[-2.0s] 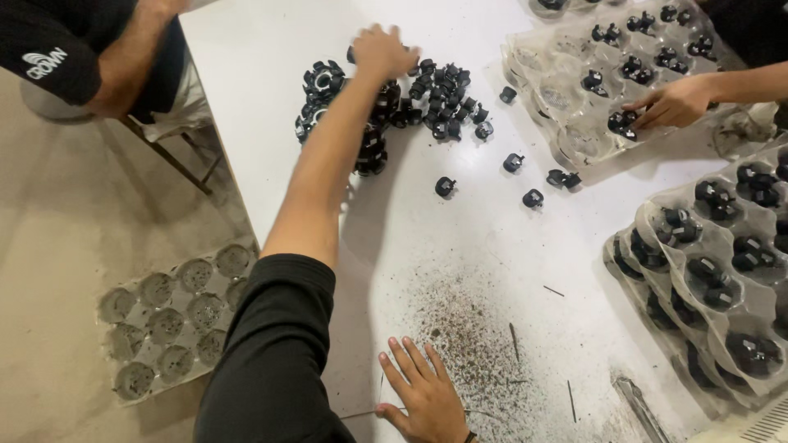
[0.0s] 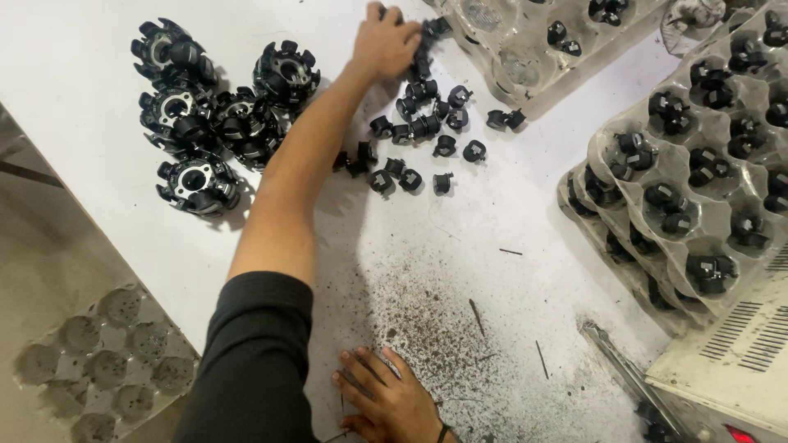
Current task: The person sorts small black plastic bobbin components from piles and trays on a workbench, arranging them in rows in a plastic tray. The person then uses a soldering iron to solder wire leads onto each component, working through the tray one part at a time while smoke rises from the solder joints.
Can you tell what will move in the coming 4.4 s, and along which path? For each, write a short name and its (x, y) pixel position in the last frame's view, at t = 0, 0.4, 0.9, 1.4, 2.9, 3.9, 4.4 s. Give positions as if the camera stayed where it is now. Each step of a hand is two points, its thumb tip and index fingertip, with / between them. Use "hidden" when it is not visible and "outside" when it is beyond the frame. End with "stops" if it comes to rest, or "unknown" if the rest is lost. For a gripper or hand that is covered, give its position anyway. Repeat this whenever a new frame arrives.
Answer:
pile of small black bobbins: hidden (438, 173) (486, 207) (500, 241) (474, 251) (488, 283) (550, 402)
right hand: (344, 425)/(338, 380) (340, 424)/(336, 379) (349, 404)/(346, 363) (353, 394)/(353, 349) (527, 209)/(546, 185) (502, 242)/(515, 210) (544, 364)/(579, 331)

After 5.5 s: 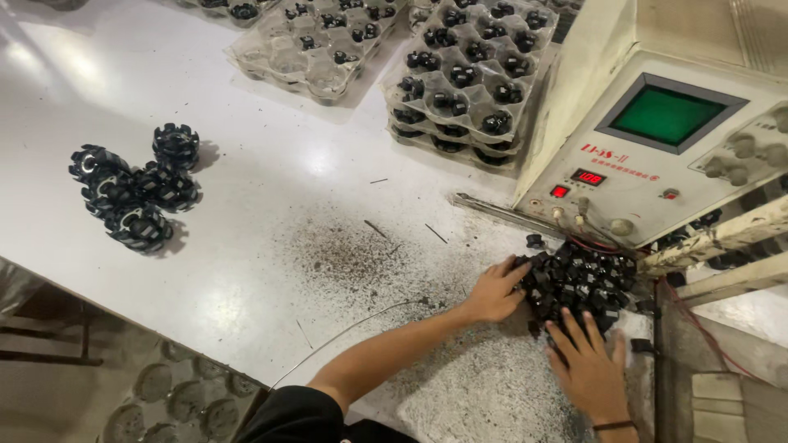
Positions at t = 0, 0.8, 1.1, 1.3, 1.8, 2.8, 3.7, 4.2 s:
small black bobbin: hidden hidden (495, 325) (488, 314) (489, 308) (482, 322) (487, 318) (485, 314)
small black bobbin: hidden hidden hidden hidden hidden hidden (528, 316) (476, 346)
left hand: (528, 293)/(533, 258) (488, 304)/(502, 300) (488, 298)/(503, 289) (486, 301)/(500, 296) (488, 314)/(504, 306) (479, 330)/(492, 317) (480, 324)/(495, 310) (477, 320)/(498, 310)
right hand: (546, 349)/(550, 323) (514, 326)/(514, 307) (498, 334)/(499, 319) (490, 319)/(495, 309) (502, 319)/(503, 311) outside/(294, 423) (523, 338)/(521, 312) (482, 349)/(486, 339)

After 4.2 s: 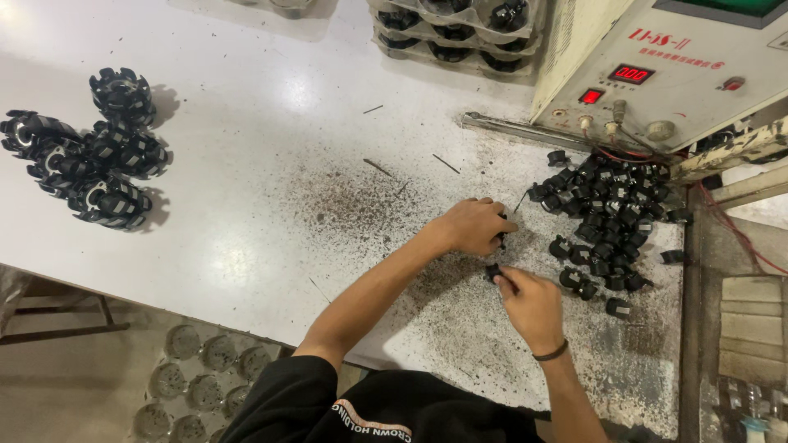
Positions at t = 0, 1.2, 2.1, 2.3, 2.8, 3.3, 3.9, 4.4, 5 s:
small black bobbin: (501, 239) hidden hidden hidden hidden hidden hidden hidden (491, 225)
small black bobbin: (494, 272) (495, 251) (496, 246) (496, 246) hidden hidden hidden hidden (489, 239)
small black bobbin: hidden hidden (528, 260) (521, 268) (488, 268) (490, 256) hidden hidden hidden
small black bobbin: hidden hidden hidden hidden hidden (529, 264) (483, 288) (485, 269) hidden
left hand: (492, 246)/(514, 232) (493, 242)/(508, 232) (499, 262)/(516, 231) (494, 260)/(516, 232) (481, 257)/(507, 236) (482, 275)/(510, 232) (488, 269)/(517, 228) (487, 280)/(524, 222) (483, 279)/(495, 261)
right hand: (501, 275)/(504, 264) (495, 256)/(505, 262) (527, 266)/(530, 249) (519, 279)/(517, 273) (483, 274)/(492, 278) (530, 274)/(536, 261) (494, 293)/(502, 288) (542, 275)/(548, 261) (523, 290)/(528, 282)

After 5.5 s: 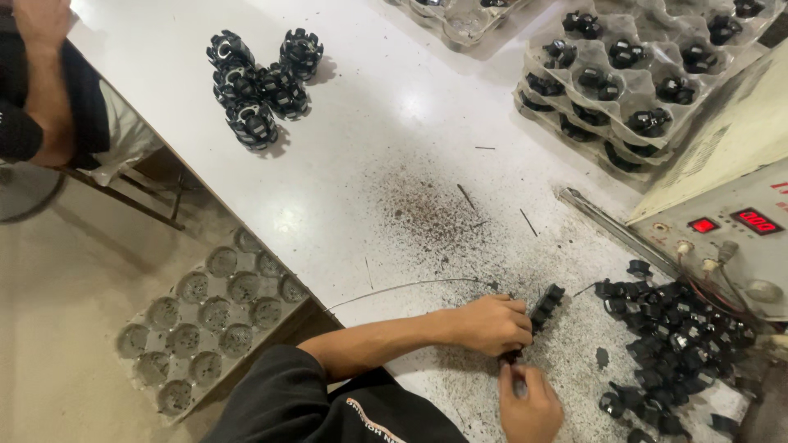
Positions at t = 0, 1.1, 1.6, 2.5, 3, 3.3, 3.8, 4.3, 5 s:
small black bobbin: hidden (498, 389) (502, 366) hidden hidden (506, 370) stops
small black bobbin: hidden hidden hidden (539, 385) (491, 379) stops
small black bobbin: hidden hidden hidden (614, 395) (614, 395) (610, 395) (572, 413) (528, 423) (473, 392)
left hand: (515, 349)/(521, 343) (497, 359)/(505, 355) (496, 354)/(506, 352) (484, 364)/(492, 361) (483, 363)/(489, 360) (473, 369)/(485, 367) (469, 379)/(485, 377) stops
right hand: (516, 369)/(524, 372) (496, 393)/(503, 390) (512, 371)/(514, 378) (525, 385)/(542, 370) (481, 384)/(486, 391) (592, 396)/(597, 384) (553, 412)/(559, 403) (523, 423)/(530, 422) (534, 402)/(545, 405)

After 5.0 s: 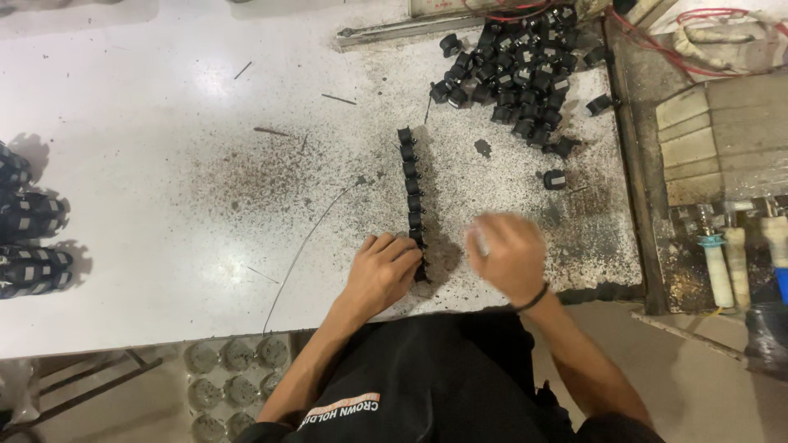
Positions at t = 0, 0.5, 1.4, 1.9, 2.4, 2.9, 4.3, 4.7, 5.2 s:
small black bobbin: (554, 180) (500, 190) (450, 152) (437, 121) hidden hidden hidden hidden hidden
small black bobbin: hidden hidden hidden hidden hidden (479, 138) (442, 150) (442, 147) hidden
small black bobbin: hidden hidden hidden hidden hidden hidden (478, 176) (446, 176) (443, 170)
left hand: (414, 266)/(418, 256) (417, 279)/(418, 267) (413, 133)/(417, 118) (409, 125)/(413, 108) (433, 127)/(445, 115) (437, 151)/(450, 129) (440, 167)/(456, 133) stops
right hand: (466, 232)/(477, 225) (509, 196)/(503, 174) (459, 154)/(455, 140) (460, 112)/(468, 82) (446, 158)/(453, 153) (474, 145)/(489, 130) (471, 186)/(473, 165) (443, 189)/(451, 173) (455, 168)/(459, 163)

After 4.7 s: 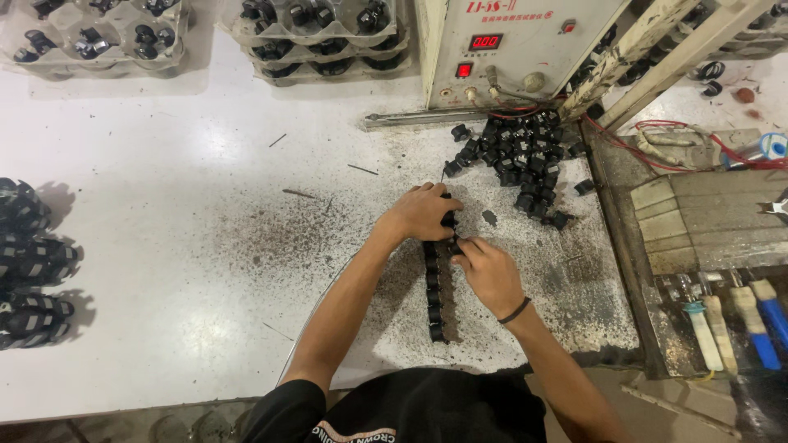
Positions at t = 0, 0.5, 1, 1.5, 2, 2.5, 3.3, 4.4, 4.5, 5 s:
small black bobbin: (454, 246) (450, 241) (450, 235) (446, 231) hidden hidden hidden hidden hidden (444, 248)
small black bobbin: hidden hidden (498, 192) (485, 221) (453, 258) stops
small black bobbin: hidden hidden hidden hidden hidden (478, 254) (471, 287) (448, 294) (448, 295) hidden
small black bobbin: hidden hidden hidden (535, 214) (535, 214) (535, 214) (535, 214) (535, 214) (535, 214) (506, 254)
left hand: (448, 234)/(460, 208) (448, 233)/(460, 206) (450, 254)/(467, 200) (447, 249)/(461, 193) (444, 251)/(457, 207) (450, 251)/(465, 196) (443, 274)/(450, 201) (442, 291)/(467, 207) (443, 291)/(464, 209) (449, 304)/(448, 287)
right hand: (452, 257)/(459, 244) (462, 239)/(465, 235) (498, 212)/(498, 199) (477, 243)/(480, 235) (451, 266)/(461, 269) (467, 256)/(476, 247) (469, 302)/(471, 292) (455, 297)/(463, 297) (480, 263)/(485, 260) (503, 263)/(500, 247)

